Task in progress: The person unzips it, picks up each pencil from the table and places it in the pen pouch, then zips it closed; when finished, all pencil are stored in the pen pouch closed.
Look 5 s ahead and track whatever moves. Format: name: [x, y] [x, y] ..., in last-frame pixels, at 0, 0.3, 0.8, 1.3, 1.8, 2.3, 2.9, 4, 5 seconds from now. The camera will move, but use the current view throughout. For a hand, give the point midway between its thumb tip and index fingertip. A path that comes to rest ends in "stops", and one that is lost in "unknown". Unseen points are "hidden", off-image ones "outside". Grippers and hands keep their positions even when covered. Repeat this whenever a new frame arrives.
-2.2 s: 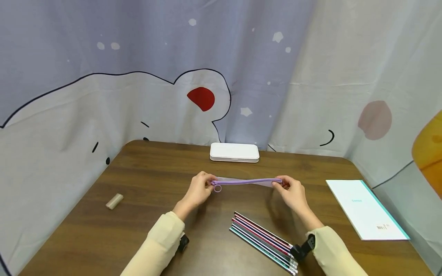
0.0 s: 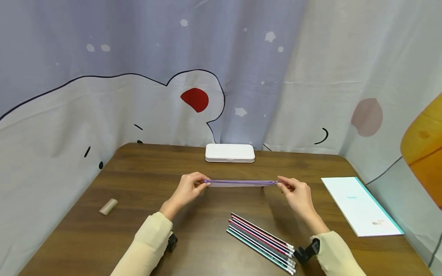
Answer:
purple mesh pen pouch: [241, 183] [243, 182] [254, 183] [249, 184] [239, 190] [230, 186] stops
black striped pencil: [262, 231] [262, 231] [262, 231] [262, 231] [262, 231] [262, 231] [262, 231] [271, 219] [246, 197]
left hand: [209, 182] [213, 180] [225, 186] [232, 192] [236, 194] [221, 171] [226, 175] [228, 177] [230, 176]
right hand: [274, 179] [275, 177] [246, 183] [239, 192] [234, 197] [238, 202] [256, 224] [268, 217] [244, 194]

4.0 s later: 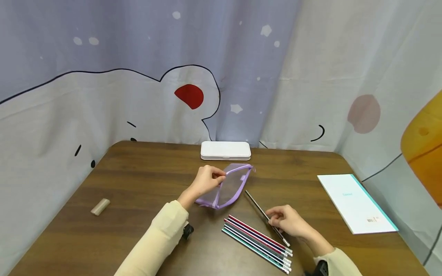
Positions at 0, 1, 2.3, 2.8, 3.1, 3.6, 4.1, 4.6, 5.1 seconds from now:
purple mesh pen pouch: [227, 187] [227, 186] [230, 190] [230, 190] [229, 190] [227, 188] [228, 189] [234, 192] [234, 194]
black striped pencil: [267, 218] [242, 195] hidden hidden hidden hidden hidden hidden hidden
red striped pencil: [260, 233] [260, 233] [259, 234] [259, 234] [266, 226] [265, 206] [254, 202] [245, 196] hidden
left hand: [223, 176] [225, 175] [228, 179] [226, 179] [225, 178] [223, 176] [225, 176] [233, 182] [234, 183]
right hand: [263, 216] [240, 193] [255, 234] [257, 233] [259, 221] [262, 200] [251, 195] [244, 186] [237, 188]

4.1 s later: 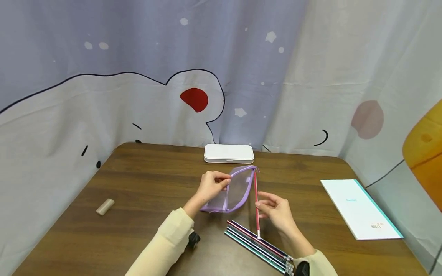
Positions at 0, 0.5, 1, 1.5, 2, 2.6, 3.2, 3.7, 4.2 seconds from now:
red striped pencil: [257, 205] [248, 199] hidden hidden hidden hidden hidden hidden hidden
dark blue striped pencil: [262, 239] [262, 239] [262, 239] [262, 239] [263, 239] [272, 236] [268, 207] [258, 198] [248, 197]
left hand: [228, 179] [236, 185] [237, 186] [234, 184] [234, 185] [232, 182] [230, 180] [228, 180] [232, 181]
right hand: [254, 197] [246, 188] [240, 191] [255, 231] [261, 238] [266, 234] [263, 201] [255, 195] [245, 193]

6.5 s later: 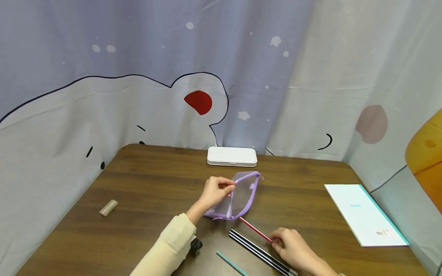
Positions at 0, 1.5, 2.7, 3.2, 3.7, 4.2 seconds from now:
red striped pencil: [269, 240] [256, 208] hidden hidden hidden hidden
black striped pencil: [263, 251] [263, 251] [263, 251] [263, 251] [264, 251] [273, 239]
right hand: [267, 240] [252, 204] [247, 197] [263, 254] [263, 254] [270, 239]

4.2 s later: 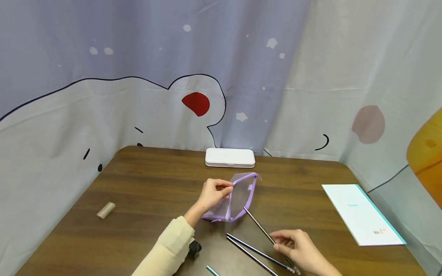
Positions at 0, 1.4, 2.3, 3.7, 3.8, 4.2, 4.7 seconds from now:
black striped pencil: [271, 239] [246, 203] hidden hidden hidden hidden hidden
dark blue striped pencil: [260, 253] [260, 253] [260, 253] [271, 237] [271, 234] [264, 212] [247, 202]
right hand: [268, 239] [243, 198] [249, 232] [264, 233] [264, 229] [259, 208] [244, 197]

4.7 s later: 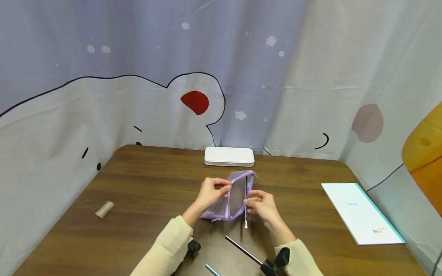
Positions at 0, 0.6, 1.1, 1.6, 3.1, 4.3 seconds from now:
dark blue striped pencil: [246, 202] [235, 198] [239, 198] [234, 196] hidden hidden
black striped pencil: [255, 259] [255, 259] [255, 259] [255, 259] [263, 248] [243, 204]
right hand: [243, 196] [233, 191] [236, 190] [233, 194] [262, 251] [240, 203]

